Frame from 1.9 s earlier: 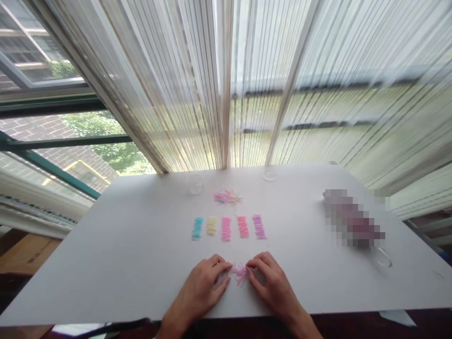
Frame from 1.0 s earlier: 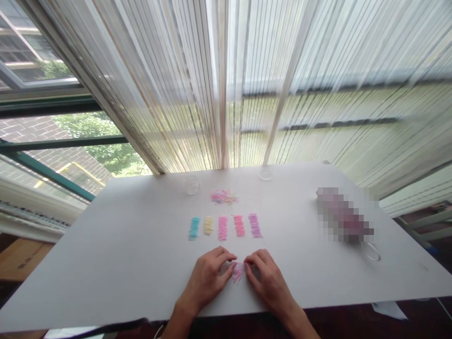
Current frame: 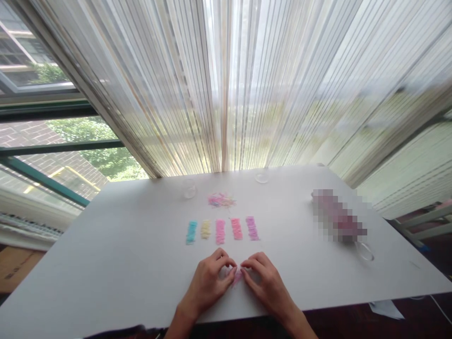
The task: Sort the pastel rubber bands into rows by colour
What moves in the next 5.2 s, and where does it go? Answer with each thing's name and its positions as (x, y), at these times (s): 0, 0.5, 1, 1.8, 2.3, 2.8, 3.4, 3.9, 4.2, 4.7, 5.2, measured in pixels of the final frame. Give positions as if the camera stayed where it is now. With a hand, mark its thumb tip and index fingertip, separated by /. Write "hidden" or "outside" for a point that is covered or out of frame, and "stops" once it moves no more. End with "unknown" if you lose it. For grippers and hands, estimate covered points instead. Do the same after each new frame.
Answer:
pink rubber band: hidden hidden (235, 269) (215, 243) (216, 243) hidden hidden hidden hidden hidden hidden
pink rubber band: hidden hidden hidden hidden hidden hidden hidden hidden hidden (235, 268) (216, 242)
left hand: (233, 269)/(237, 269) (233, 269)/(236, 268) (235, 270)/(237, 271) (215, 242)/(216, 243) (214, 243)/(215, 241) (224, 268)/(230, 263) (229, 265)/(234, 265) (235, 268)/(237, 265) (235, 269)/(237, 270) (234, 270)/(236, 270) (214, 242)/(215, 241)

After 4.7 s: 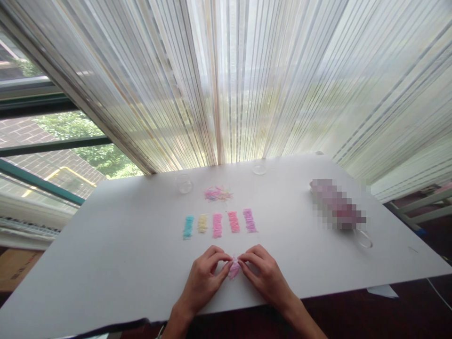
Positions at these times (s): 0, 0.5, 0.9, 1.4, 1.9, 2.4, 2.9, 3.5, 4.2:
pink rubber band: (232, 261) (213, 236) (214, 234) hidden hidden hidden hidden hidden hidden
purple rubber band: hidden hidden hidden hidden (239, 256) (252, 230) (250, 234) hidden hidden
left hand: (231, 263)/(233, 263) (210, 236)/(212, 235) (210, 235)/(212, 234) (217, 243)/(219, 241) (231, 259)/(235, 257) (216, 262)/(220, 260) (215, 262)/(223, 256) (218, 268)/(223, 270) (228, 262)/(229, 262)
right hand: (242, 261)/(237, 262) (243, 258)/(238, 261) (243, 257)/(237, 258) (244, 256)/(239, 250) (245, 258)/(240, 258) (254, 228)/(253, 229) (253, 237)/(250, 236) (236, 267)/(231, 269) (236, 262)/(233, 266)

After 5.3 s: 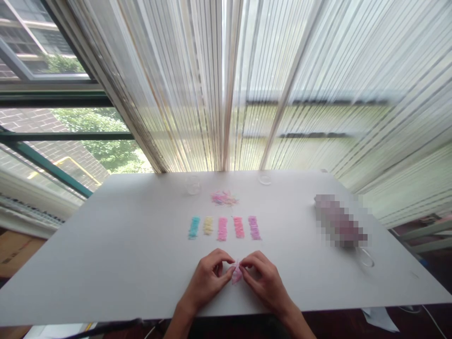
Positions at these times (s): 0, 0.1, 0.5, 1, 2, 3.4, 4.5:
coral rubber band: hidden hidden hidden (239, 265) (243, 230) (240, 242) hidden
right hand: (243, 266)/(241, 269) (242, 267)/(240, 270) (243, 267)/(241, 270) (243, 266)/(242, 270) (246, 229)/(243, 232) (247, 247)/(239, 246) (244, 273)/(241, 273)

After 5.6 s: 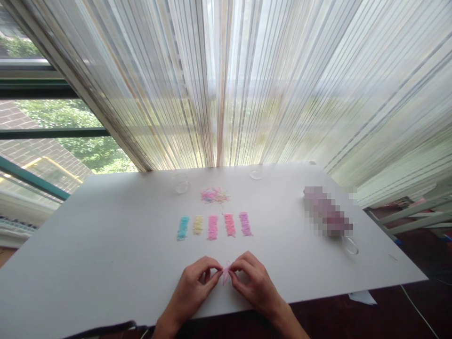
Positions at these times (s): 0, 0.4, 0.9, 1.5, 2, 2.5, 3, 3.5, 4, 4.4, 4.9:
pink rubber band: hidden hidden (224, 267) (209, 241) (210, 241) stops
left hand: (221, 272)/(222, 274) (221, 271)/(224, 272) (222, 268)/(224, 268) (205, 244)/(207, 243) (206, 242)/(208, 241) (206, 242)/(207, 241) (207, 241)/(207, 242) (206, 252)/(210, 245) (208, 250)/(212, 243) stops
right hand: (233, 270)/(229, 274) (231, 270)/(228, 271) (235, 265)/(232, 269) (238, 264)/(233, 265) (237, 264)/(232, 265) (237, 264)/(233, 267) stops

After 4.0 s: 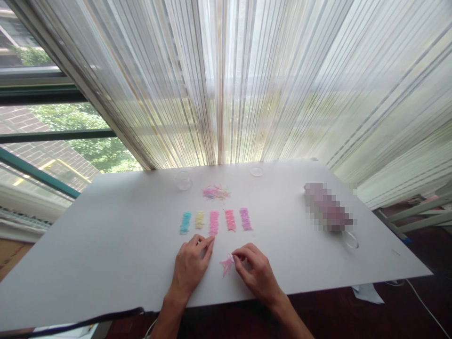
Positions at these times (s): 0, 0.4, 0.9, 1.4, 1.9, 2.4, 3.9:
left hand: (210, 243)/(214, 237) (209, 242)/(214, 235) (209, 241)/(214, 234) (210, 242)/(214, 235) (209, 241)/(214, 234) (211, 244)/(213, 242) (224, 255)/(228, 256)

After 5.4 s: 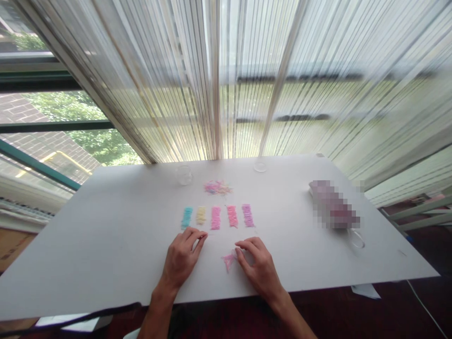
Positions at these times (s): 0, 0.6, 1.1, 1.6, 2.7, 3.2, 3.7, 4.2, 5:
purple rubber band: hidden (234, 249) (252, 230) (252, 229) hidden hidden hidden hidden hidden
pale pink rubber band: hidden hidden hidden hidden hidden hidden (228, 253) (228, 250) (231, 241)
left hand: (204, 237)/(207, 237) (223, 249)/(227, 250) (222, 251)/(225, 250) (220, 252)/(223, 251) (221, 257)/(224, 257) (220, 255)/(223, 258) (223, 254)/(225, 258) (223, 252)/(225, 252) (225, 241)/(227, 244)
right hand: (240, 249)/(235, 246) (239, 250)/(235, 248) (257, 231)/(254, 233) (259, 231)/(254, 230) (241, 257)/(234, 255) (234, 256)/(229, 252) (235, 252)/(230, 254) (236, 251)/(231, 251) (240, 241)/(235, 243)

